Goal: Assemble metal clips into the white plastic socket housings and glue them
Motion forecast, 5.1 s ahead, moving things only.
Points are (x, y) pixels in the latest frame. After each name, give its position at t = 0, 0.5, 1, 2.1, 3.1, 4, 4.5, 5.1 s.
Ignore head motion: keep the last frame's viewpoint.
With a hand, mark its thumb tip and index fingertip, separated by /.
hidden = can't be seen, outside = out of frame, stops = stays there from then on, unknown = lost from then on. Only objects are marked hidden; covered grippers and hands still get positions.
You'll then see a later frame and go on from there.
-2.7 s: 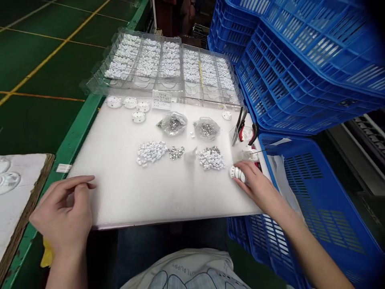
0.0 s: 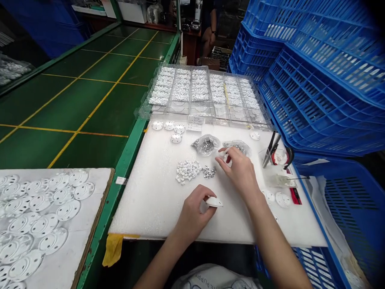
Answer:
small white plastic insert with metal clip: hidden hidden (245, 167) (220, 197) (220, 195) (216, 197) (216, 198) (218, 200)
left hand: (214, 201)/(217, 203) (208, 200)/(213, 198) (210, 201)/(215, 198) (209, 198)/(211, 196) (208, 195)/(216, 194) (213, 199)/(215, 199) (211, 199)/(216, 200) (211, 201)/(217, 203)
right hand: (216, 159)/(218, 156) (255, 167)/(255, 168) (240, 166)/(239, 168) (222, 199)/(220, 196) (224, 195)/(220, 197) (217, 202)/(217, 203) (217, 204)/(216, 204) (219, 206)/(219, 206)

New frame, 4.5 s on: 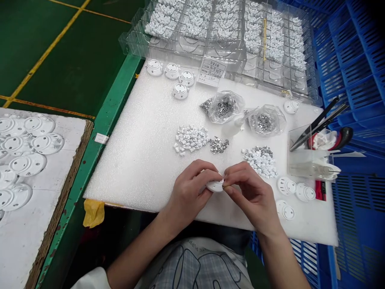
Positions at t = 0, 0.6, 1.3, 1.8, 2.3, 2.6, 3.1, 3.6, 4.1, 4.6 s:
white round socket housing: (215, 185) (217, 190) (218, 192) (215, 182) (215, 182) (216, 183) (217, 184) (221, 190) (221, 191) (223, 197)
small white plastic insert with metal clip: (224, 179) (225, 182) (225, 185) (229, 186) (234, 185) (231, 187) (232, 188) (230, 187) hidden hidden
left hand: (216, 179)/(223, 181) (216, 182)/(225, 186) (213, 183)/(226, 186) (215, 178)/(220, 179) (217, 178)/(221, 179) (218, 178)/(222, 179) (216, 179)/(223, 181) (220, 185)/(227, 186) (219, 185)/(227, 187) (222, 190)/(230, 193)
right hand: (223, 186)/(223, 187) (225, 189)/(226, 190) (227, 192)/(226, 193) (232, 189)/(229, 187) (239, 189)/(236, 190) (234, 188)/(232, 190) (235, 189)/(233, 190) (231, 191)/(230, 193) (232, 192)/(230, 195) (228, 195)/(234, 190)

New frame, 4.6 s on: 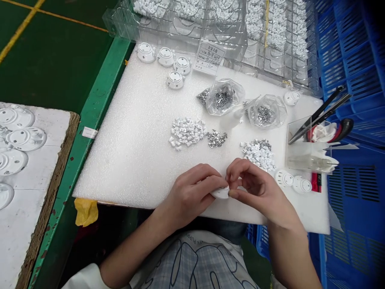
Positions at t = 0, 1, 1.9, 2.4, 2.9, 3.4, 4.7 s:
white round socket housing: (221, 193) (233, 191) (213, 182) (219, 180) (228, 178) stops
translucent glue squeeze bottle: (230, 120) (230, 120) (230, 120) (285, 148) (279, 161) (303, 166) (292, 176)
left hand: (220, 186)/(228, 189) (237, 210)/(243, 188) (215, 192)/(210, 173) (224, 190)/(213, 173) (239, 186)/(219, 172) stops
right hand: (226, 191)/(232, 186) (237, 183)/(241, 183) (227, 126)/(237, 118) (310, 130)/(261, 132) (300, 161)/(274, 159) (313, 155)/(293, 177) (292, 162)/(282, 187)

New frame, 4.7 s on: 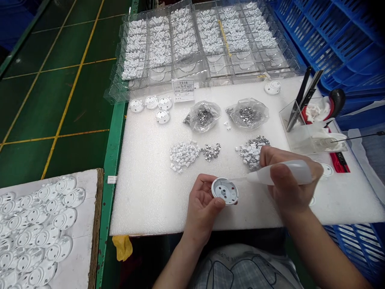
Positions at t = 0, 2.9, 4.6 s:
translucent glue squeeze bottle: (283, 173) (231, 162) (231, 162)
thin metal rod: (359, 137) (255, 182) (338, 146)
right hand: (268, 163)/(279, 186) (321, 171)/(300, 178) (335, 159)/(355, 144)

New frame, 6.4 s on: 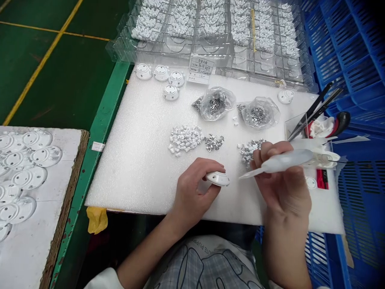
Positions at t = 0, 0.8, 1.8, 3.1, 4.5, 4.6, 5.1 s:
white round socket housing: (218, 179) (222, 183) (222, 183) (219, 183) (202, 183) (202, 183) (214, 183)
translucent glue squeeze bottle: (284, 161) (290, 178) (286, 178) (304, 142) hidden hidden (231, 137)
tiny metal clip: hidden hidden hidden hidden hidden (206, 150) (221, 170)
left hand: (220, 177)/(226, 176) (222, 180)/(232, 178) (222, 181)/(231, 178) (219, 180)/(227, 178) (207, 180)/(208, 178) (206, 180)/(209, 178) (215, 185)/(226, 178)
right hand: (302, 165)/(271, 160) (312, 164)/(283, 192) (301, 163)/(280, 191) (318, 152)/(279, 143) (211, 150)/(209, 152) (211, 151)/(209, 152) (228, 170)/(223, 169)

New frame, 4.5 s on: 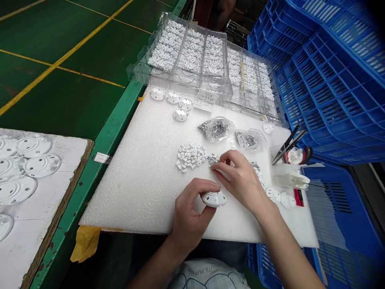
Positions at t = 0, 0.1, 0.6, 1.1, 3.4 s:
white round socket housing: (214, 198) (214, 198) (223, 199) (225, 199) (227, 209)
tiny metal clip: hidden (211, 167) (229, 187) (231, 188) hidden
left hand: (216, 196)/(221, 194) (216, 196)/(221, 194) (223, 201)/(234, 195) (226, 199)/(236, 193) (227, 210)/(240, 199)
right hand: (215, 168)/(213, 170) (215, 169)/(213, 170) (235, 187)/(231, 186) (240, 188)/(233, 188) (356, 193)/(330, 204)

